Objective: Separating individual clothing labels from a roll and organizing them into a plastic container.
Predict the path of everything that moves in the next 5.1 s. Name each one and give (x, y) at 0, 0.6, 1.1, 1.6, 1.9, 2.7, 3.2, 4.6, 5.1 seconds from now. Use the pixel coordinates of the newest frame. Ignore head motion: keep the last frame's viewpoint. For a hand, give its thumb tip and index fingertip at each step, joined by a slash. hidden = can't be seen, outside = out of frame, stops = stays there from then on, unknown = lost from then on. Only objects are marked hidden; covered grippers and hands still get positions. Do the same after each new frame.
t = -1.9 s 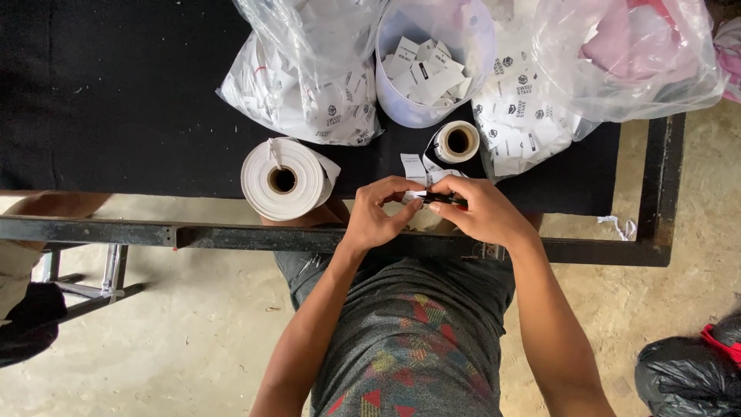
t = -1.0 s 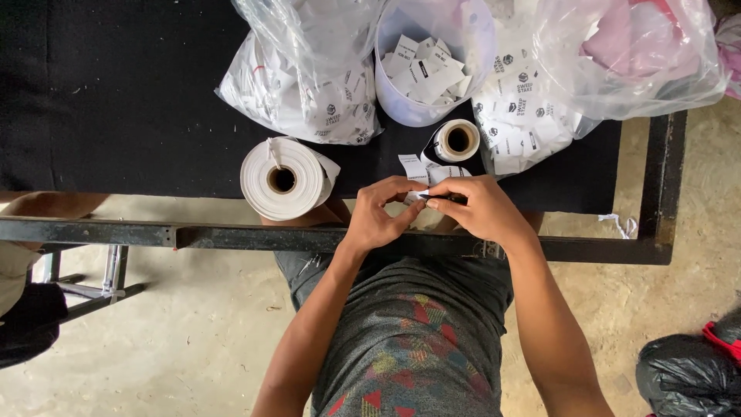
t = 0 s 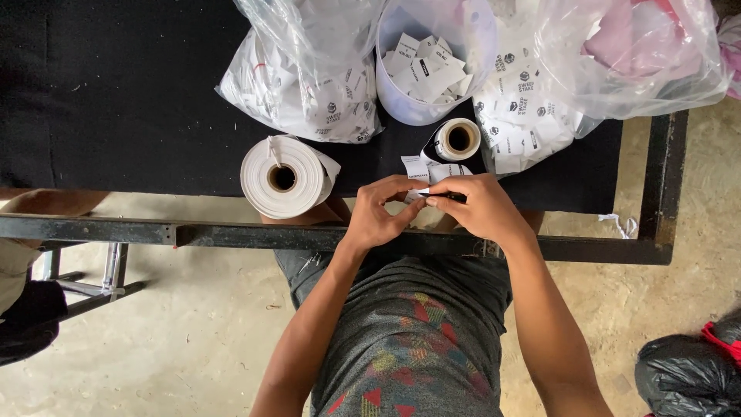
small black thread snips: (445, 196) (445, 196) (445, 195) (446, 196) (446, 196) (444, 194) (445, 195) (440, 211) (452, 208)
left hand: (426, 200)/(430, 183) (426, 201)/(429, 183) (425, 200)/(429, 183) (424, 201)/(430, 184) (425, 200)/(430, 183) (424, 200)/(428, 183) (425, 199)/(429, 182) (418, 191)/(420, 183) (408, 194)/(413, 197)
right hand: (430, 198)/(424, 194) (431, 196)/(423, 194) (431, 196)/(425, 194) (432, 197)/(424, 195) (431, 197)/(424, 194) (430, 197)/(424, 193) (431, 196)/(423, 194) (418, 206)/(424, 174) (427, 195)/(421, 199)

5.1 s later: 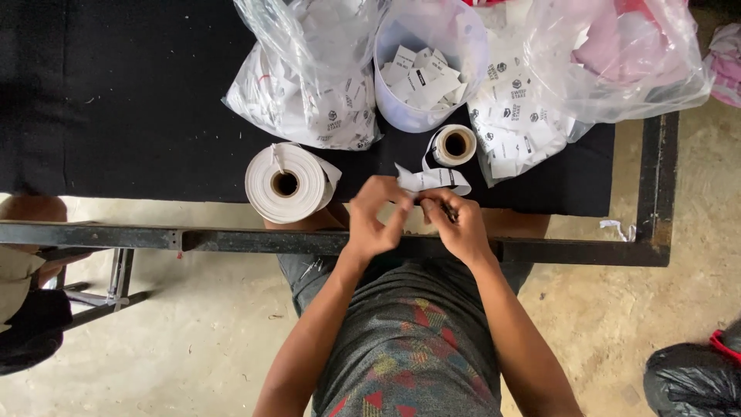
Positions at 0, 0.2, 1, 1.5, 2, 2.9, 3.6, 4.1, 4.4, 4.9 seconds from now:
small black thread snips: (448, 211) (448, 205) (427, 216) (431, 209) stops
cut white clothing label: hidden hidden hidden hidden hidden hidden (408, 149) (446, 9) (456, 46) (456, 46)
left hand: (405, 197)/(410, 200) (410, 208)/(425, 193) (405, 196)/(417, 186) (405, 199)/(422, 193) (409, 189)/(415, 169) (410, 184)/(409, 180) (395, 153)/(394, 151) (412, 95)/(429, 76) (422, 84)/(433, 75) (407, 121)/(416, 110)
right hand: (424, 199)/(418, 203) (424, 197)/(420, 197) (402, 215)/(410, 212) (410, 198)/(424, 218) (406, 202)/(417, 219) (411, 205)/(416, 216) (415, 203)/(413, 208) stops

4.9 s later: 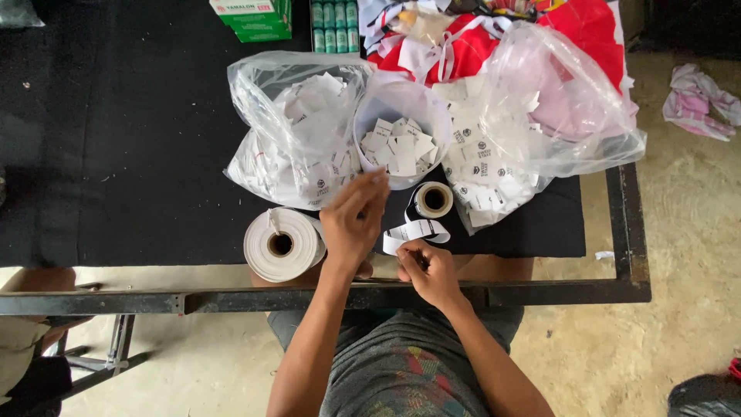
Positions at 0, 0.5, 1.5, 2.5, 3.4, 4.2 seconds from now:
small black thread snips: (421, 261) (437, 262) (427, 267) (433, 272) (398, 277) (455, 266)
white printed label strip on small roll: (410, 232) (409, 234) (397, 243) (384, 260) (391, 259) (407, 226)
left hand: (384, 187)/(391, 178) (391, 250)/(399, 236) (358, 234)/(367, 236) (369, 254)/(381, 263) (360, 252)/(381, 257) (414, 254)/(412, 247)
right hand: (399, 253)/(397, 259) (417, 249)/(411, 254) (408, 253)/(403, 250) (415, 251)/(403, 247) (385, 281)/(382, 271) (419, 239)/(425, 235)

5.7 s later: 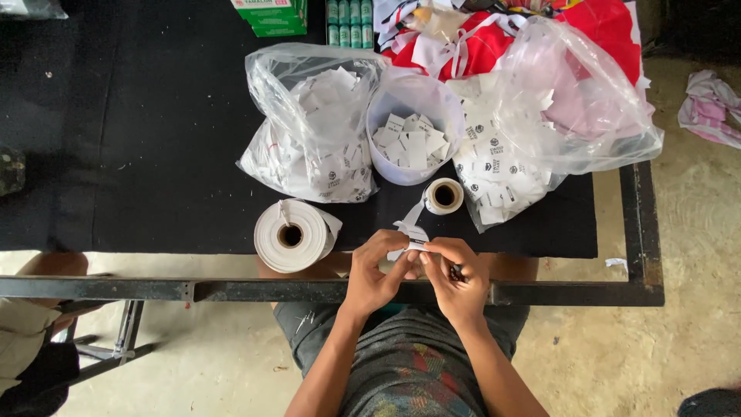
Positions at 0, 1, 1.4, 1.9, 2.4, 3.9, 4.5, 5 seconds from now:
small black thread snips: (456, 273) (451, 271) (454, 271) (447, 274) (470, 267) (448, 272) stops
right hand: (422, 248)/(421, 240) (422, 253)/(418, 252) (422, 254)/(421, 253) (420, 257)/(411, 254) (440, 253)/(437, 251) (419, 258)/(410, 261) (421, 255)/(412, 258) (420, 254)/(413, 256)

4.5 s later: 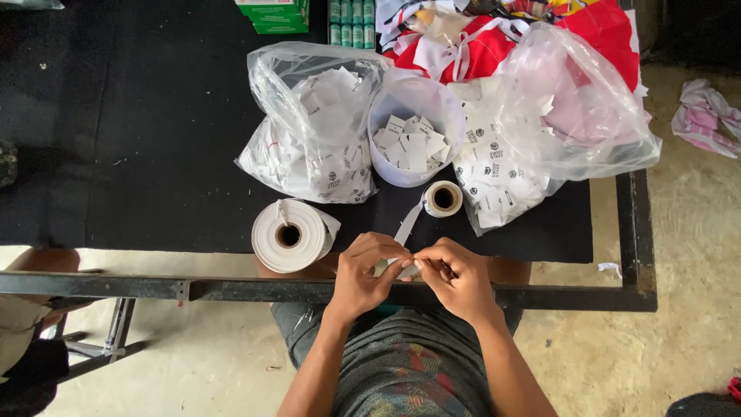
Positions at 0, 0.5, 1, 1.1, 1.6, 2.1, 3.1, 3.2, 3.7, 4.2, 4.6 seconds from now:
left hand: (410, 256)/(413, 256) (408, 254)/(409, 252) (411, 255)/(412, 252) (410, 256)/(410, 255) (411, 259)/(413, 254) (412, 256)/(411, 254) (412, 256)/(397, 259) (413, 257)/(404, 248) (410, 256)/(411, 256) (411, 258)/(406, 260) (409, 258)/(406, 249)
right hand: (420, 258)/(412, 261) (419, 258)/(412, 259) (421, 259)/(413, 261) (420, 261)/(413, 261) (420, 261)/(413, 261) (420, 258)/(414, 259) (422, 258)/(416, 260) (419, 259)/(414, 262) (424, 255)/(419, 258) (423, 254)/(423, 241) (414, 257)/(407, 252)

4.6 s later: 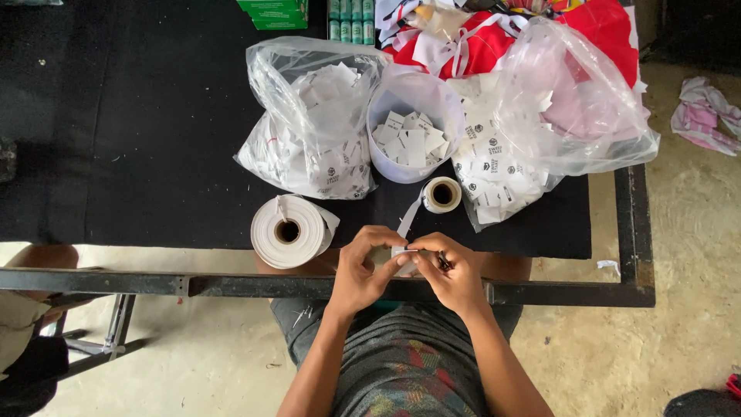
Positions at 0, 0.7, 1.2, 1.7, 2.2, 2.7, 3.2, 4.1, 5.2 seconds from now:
small black thread snips: (443, 263) (440, 263) (442, 267) (439, 270) (445, 269) (446, 269) (454, 261) (427, 254) (427, 258)
white printed label strip on small roll: (402, 246) (401, 244) (403, 236) (403, 239) (408, 235) (407, 239) (414, 242) (403, 225) (403, 229)
left hand: (408, 253)/(405, 244) (410, 251)/(413, 246) (413, 253)/(414, 249) (416, 258)/(414, 253) (414, 253)/(419, 250) (416, 247)/(406, 251) (416, 249)/(403, 243) (398, 241)/(398, 238) (405, 242)/(403, 237)
right hand: (413, 252)/(406, 247) (412, 251)/(406, 253) (414, 255)/(405, 254) (413, 258)/(407, 263) (422, 251)/(416, 262) (427, 250)/(419, 256) (434, 242)/(426, 239) (411, 250)/(413, 245) (413, 255)/(408, 253)

